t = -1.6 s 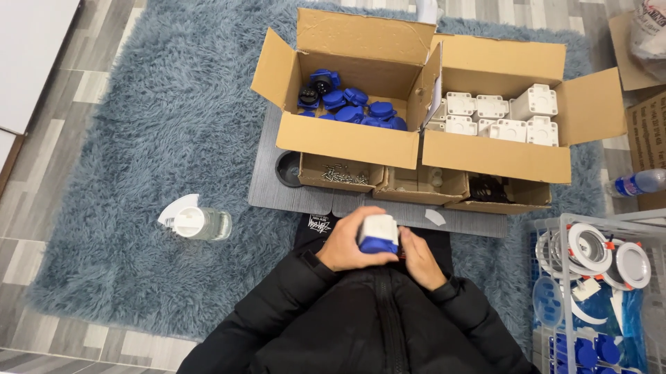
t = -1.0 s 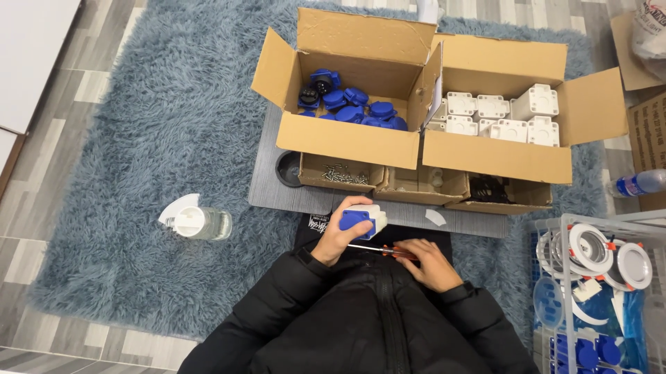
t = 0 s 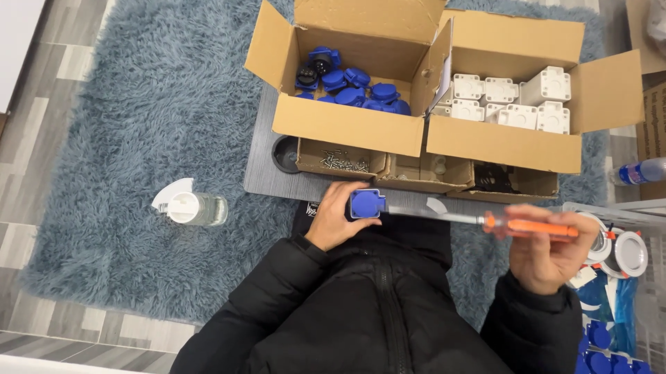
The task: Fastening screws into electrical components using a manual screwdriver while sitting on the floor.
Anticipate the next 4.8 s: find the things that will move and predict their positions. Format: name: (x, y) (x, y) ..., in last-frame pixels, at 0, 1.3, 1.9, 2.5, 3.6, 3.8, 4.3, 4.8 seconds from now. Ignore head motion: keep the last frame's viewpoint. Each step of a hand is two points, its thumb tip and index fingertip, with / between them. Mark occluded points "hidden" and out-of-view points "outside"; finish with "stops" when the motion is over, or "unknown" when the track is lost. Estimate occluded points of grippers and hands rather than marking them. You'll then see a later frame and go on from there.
blue and white socket: (365, 204) (368, 196) (371, 196) stops
orange-handled screwdriver: (491, 222) (407, 170) (458, 198) (460, 201) (422, 219) (430, 220) (481, 193) (442, 161)
small metal screw: hidden (351, 150) (351, 179) (346, 182) (329, 175) (334, 183) (395, 201) (391, 179)
left hand: (379, 226)/(366, 187) (378, 215)/(357, 177) (355, 184)/(353, 165) (344, 185)/(353, 177) (326, 176)/(333, 168) (332, 184)/(341, 180) (382, 217)/(374, 191) (387, 207)/(374, 187)
right hand: (534, 232)/(552, 224) (418, 182)/(435, 172) (506, 210)/(532, 199) (509, 213)/(531, 202) (435, 243)/(452, 251) (455, 238)/(487, 235) (520, 196)/(575, 171) (456, 162)/(493, 129)

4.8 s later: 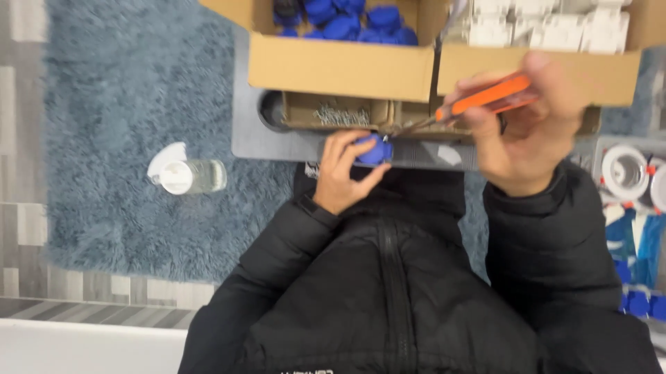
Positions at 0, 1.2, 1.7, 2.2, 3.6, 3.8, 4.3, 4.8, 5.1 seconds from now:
orange-handled screwdriver: (452, 110) (421, 102) (406, 112) (418, 121) (414, 128) (413, 121) (421, 131) (417, 122) (412, 131)
right hand: (469, 109)/(526, 61) (377, 110)/(421, 44) (389, 116)/(393, 61) (426, 125)/(407, 68) (422, 138)/(395, 89) (398, 141)/(396, 88) (431, 142)/(404, 91) (384, 119)/(403, 74) (417, 143)/(395, 103)

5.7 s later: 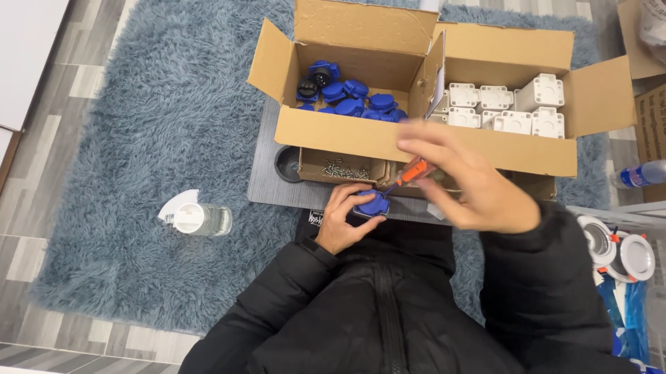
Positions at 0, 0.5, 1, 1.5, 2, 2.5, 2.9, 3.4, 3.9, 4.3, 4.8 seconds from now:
right hand: (410, 180)/(394, 144) (384, 173)/(402, 140) (391, 175)/(395, 147) (424, 187)/(402, 153) (387, 175)/(401, 141) (392, 179)/(396, 150) (410, 179)/(400, 143) (384, 168)/(401, 140) (407, 186)/(397, 156) (383, 176)/(393, 144) (390, 172)/(400, 143)

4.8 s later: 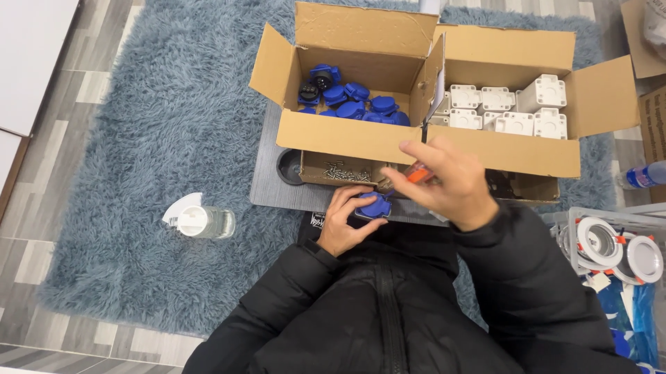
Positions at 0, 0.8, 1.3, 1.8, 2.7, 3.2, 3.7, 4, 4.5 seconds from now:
orange-handled screwdriver: (412, 178) (411, 173) (405, 177) (406, 178) (412, 180) (409, 175) (402, 187) (408, 178) (403, 188)
right hand: (390, 174)/(400, 146) (382, 171)/(401, 141) (405, 190)/(395, 159) (392, 177)/(397, 145) (416, 190)/(397, 154) (388, 173)/(398, 143) (415, 193)/(394, 163) (391, 180)/(400, 150) (412, 194)/(393, 168)

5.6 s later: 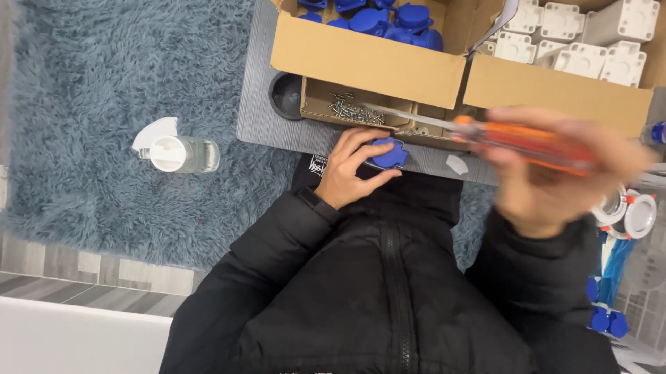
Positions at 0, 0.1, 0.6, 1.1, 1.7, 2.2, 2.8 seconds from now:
orange-handled screwdriver: (473, 129) (437, 124) (413, 113) (452, 135) (493, 179) (494, 185) (498, 190)
small metal screw: hidden hidden hidden (363, 105) (366, 146) (371, 153) (376, 164)
left hand: (400, 172)/(391, 145) (401, 172)/(391, 145) (401, 170)/(394, 142) (399, 177)/(382, 138) (370, 151)/(368, 133) (370, 154)/(367, 152) (371, 162)/(376, 168)
right hand: (492, 146)/(567, 128) (455, 145)/(505, 127) (414, 125)/(444, 116) (463, 150)/(503, 139) (542, 195)/(580, 188) (546, 201)/(582, 193) (546, 208)/(596, 200)

